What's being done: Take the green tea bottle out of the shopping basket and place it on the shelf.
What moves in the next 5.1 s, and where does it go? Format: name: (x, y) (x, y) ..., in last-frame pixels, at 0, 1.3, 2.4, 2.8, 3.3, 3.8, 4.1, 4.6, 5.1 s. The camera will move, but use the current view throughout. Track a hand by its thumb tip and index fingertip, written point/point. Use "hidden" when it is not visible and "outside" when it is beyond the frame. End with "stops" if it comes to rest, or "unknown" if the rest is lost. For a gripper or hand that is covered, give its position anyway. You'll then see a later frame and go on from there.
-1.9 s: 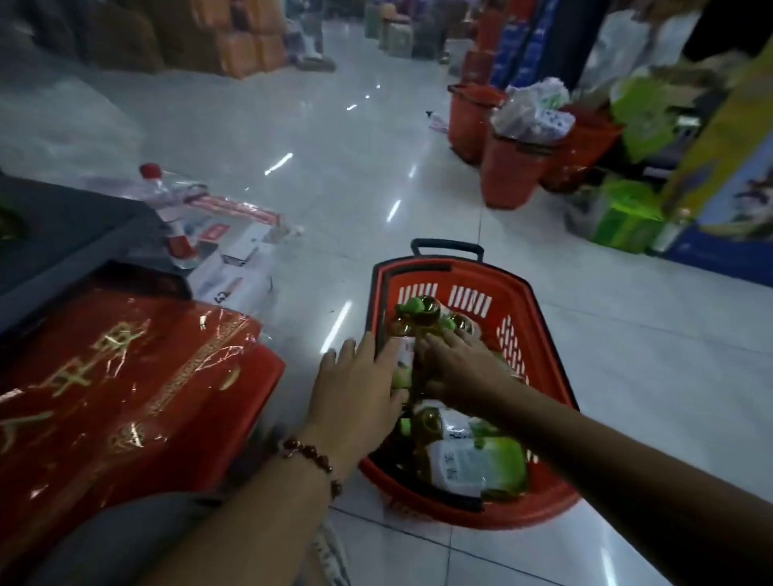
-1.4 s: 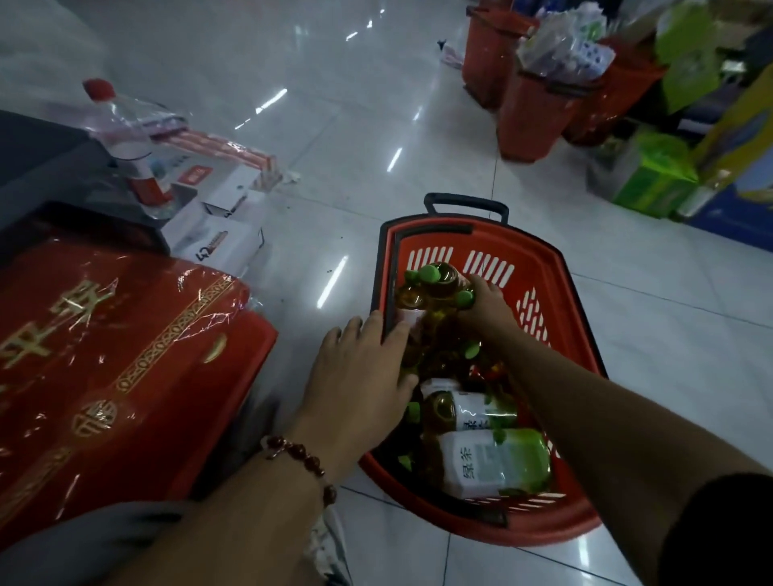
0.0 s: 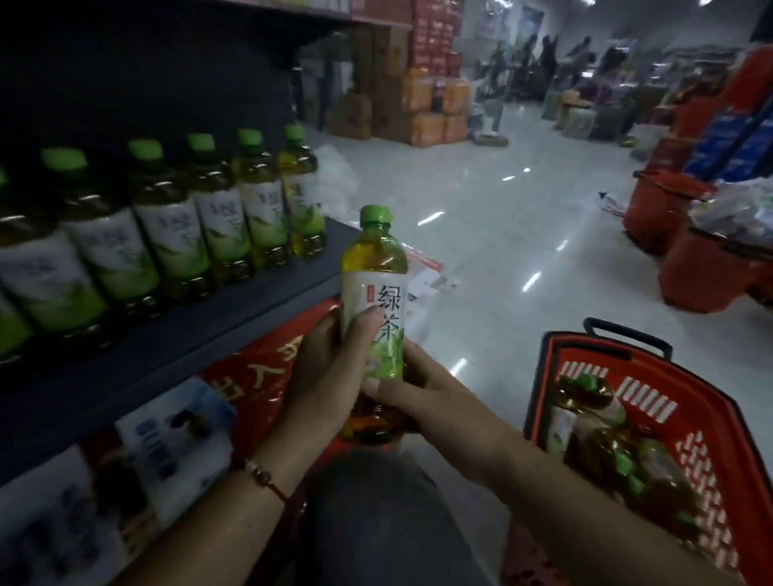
green tea bottle: (374, 324) outside outside stops
green tea bottle: hidden hidden hidden hidden hidden (601, 502) (638, 479) (591, 400) (335, 341)
left hand: (374, 304)/(385, 317) outside (82, 393)/(37, 339) (468, 379)/(448, 324) (583, 464)/(577, 412) (586, 466)/(579, 417) (587, 461)/(578, 414) (617, 436)/(587, 388) (360, 335)/(356, 329)
right hand: (361, 387)/(353, 349) outside (156, 399)/(130, 327) (467, 385)/(469, 327) (598, 508)/(606, 467) (571, 517)/(579, 497) (612, 469)/(624, 444) (616, 340)/(568, 355) (351, 396)/(348, 359)

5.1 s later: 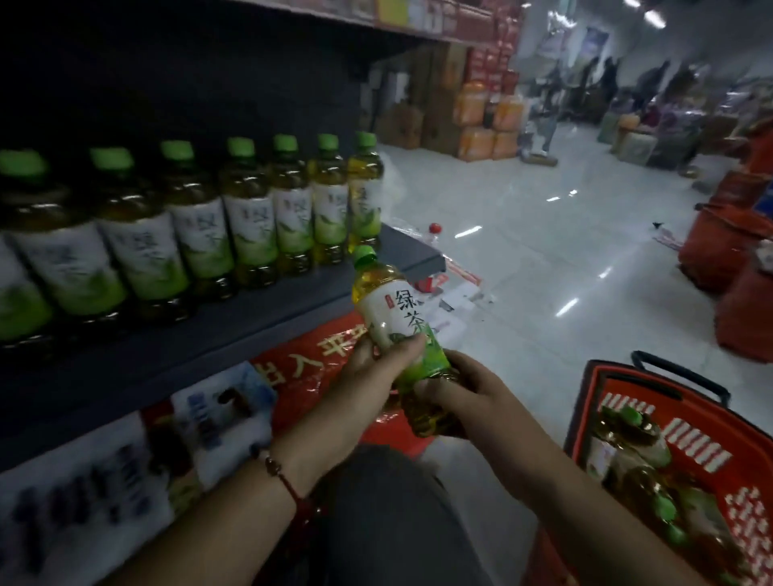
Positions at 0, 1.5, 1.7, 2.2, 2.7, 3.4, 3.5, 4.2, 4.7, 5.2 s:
green tea bottle: (402, 338) outside outside outside stops
green tea bottle: (647, 470) (647, 470) (647, 470) (647, 470) (647, 470) (647, 470) (647, 470) (653, 474) (718, 500) (610, 419)
left hand: (425, 336)/(415, 331) outside outside (88, 412)/(62, 366) (547, 434)/(538, 370) (663, 495)/(654, 447) (658, 492)/(651, 447) (616, 472)/(609, 428) (665, 516)/(673, 437) (653, 458)/(594, 391)
right hand: (411, 392)/(408, 357) outside outside (124, 412)/(115, 338) (538, 447)/(551, 388) (623, 492)/(657, 460) (619, 487)/(658, 459) (645, 472)/(655, 485) (743, 495)/(726, 506) (654, 443)/(635, 391)

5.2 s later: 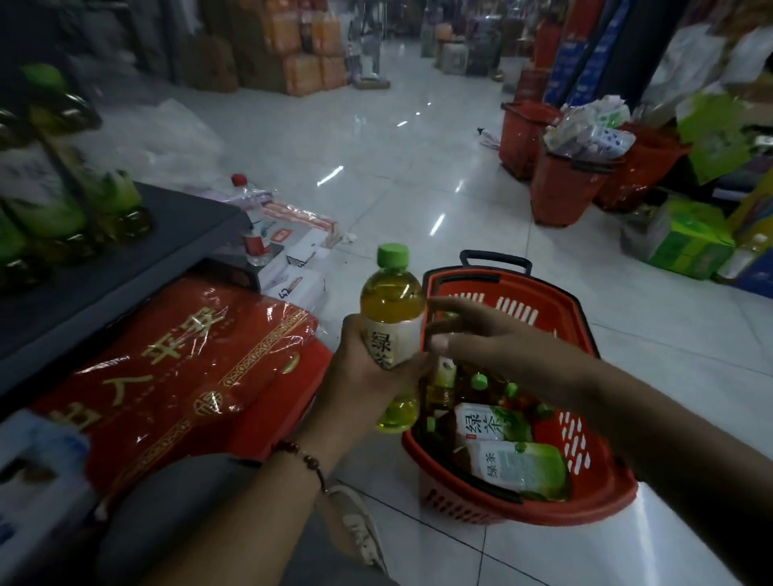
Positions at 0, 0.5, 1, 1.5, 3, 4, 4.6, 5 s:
green tea bottle: (393, 338) (188, 367) outside hidden hidden hidden hidden hidden
green tea bottle: (483, 333) (483, 333) hidden hidden hidden (474, 341) (490, 364) (521, 379)
left hand: (437, 358)/(387, 313) (221, 394)/(199, 359) outside unknown
right hand: (422, 349)/(418, 300) (210, 464)/(206, 380) outside unknown

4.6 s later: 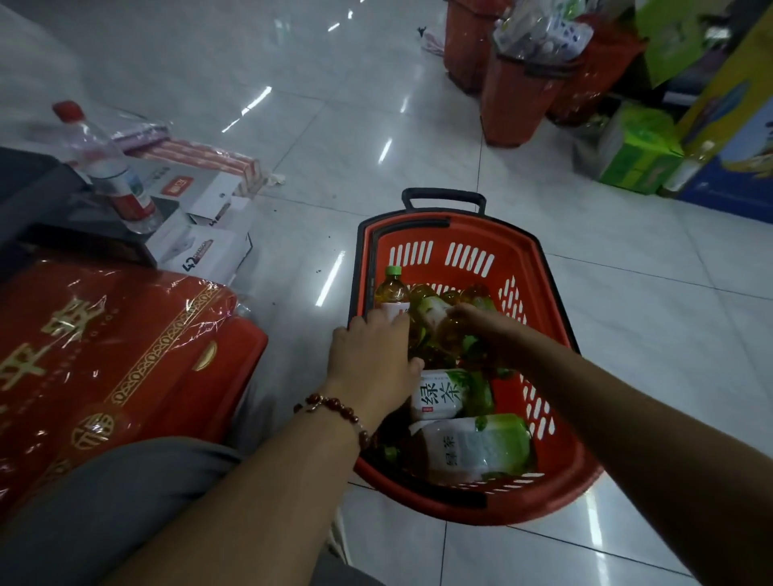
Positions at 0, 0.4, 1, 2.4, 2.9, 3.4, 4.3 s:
green tea bottle: (444, 321) (492, 361) (266, 331) hidden hidden hidden hidden
left hand: (426, 354)/(409, 313) (457, 408)/(451, 305) (299, 341)/(297, 305) unknown
right hand: (449, 308)/(449, 328) (502, 318)/(488, 348) (306, 420)/(293, 328) unknown

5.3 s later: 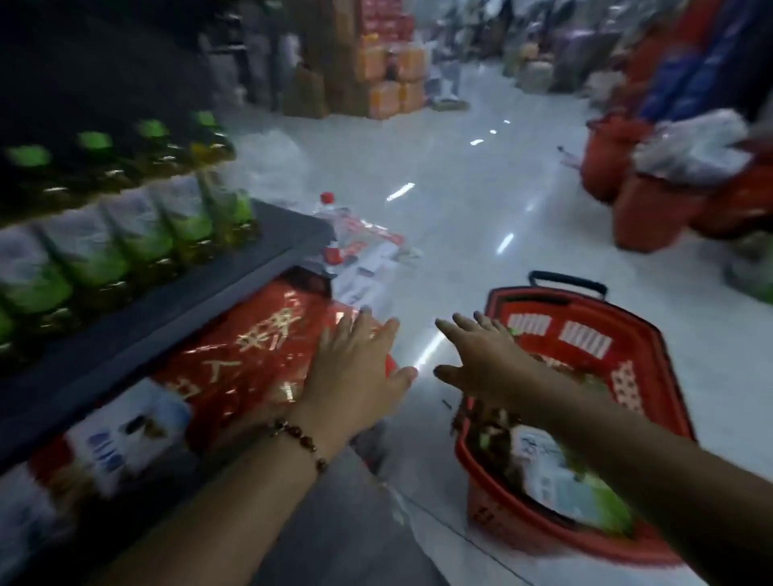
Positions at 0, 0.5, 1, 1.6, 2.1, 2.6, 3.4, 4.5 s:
green tea bottle: hidden (518, 353) (508, 354) (519, 345) (479, 351) (261, 295) outside hidden
left hand: (423, 366)/(407, 313) (548, 410)/(540, 369) (515, 385)/(504, 347) (509, 355)/(493, 329) (481, 307)/(456, 306) (280, 266)/(236, 244) outside unknown
right hand: (437, 367)/(444, 315) (537, 447)/(546, 397) (489, 386)/(518, 356) (510, 357)/(522, 344) (488, 340)/(458, 354) (266, 344)/(258, 306) outside outside

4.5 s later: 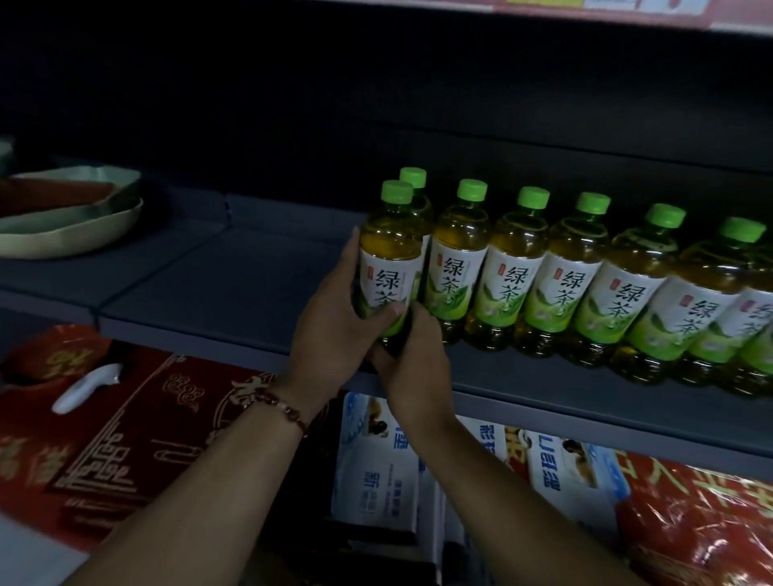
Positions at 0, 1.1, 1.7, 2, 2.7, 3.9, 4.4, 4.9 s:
green tea bottle: (390, 273) (420, 298) stops
left hand: (402, 305)/(355, 224) outside unknown
right hand: (367, 335)/(389, 298) outside unknown

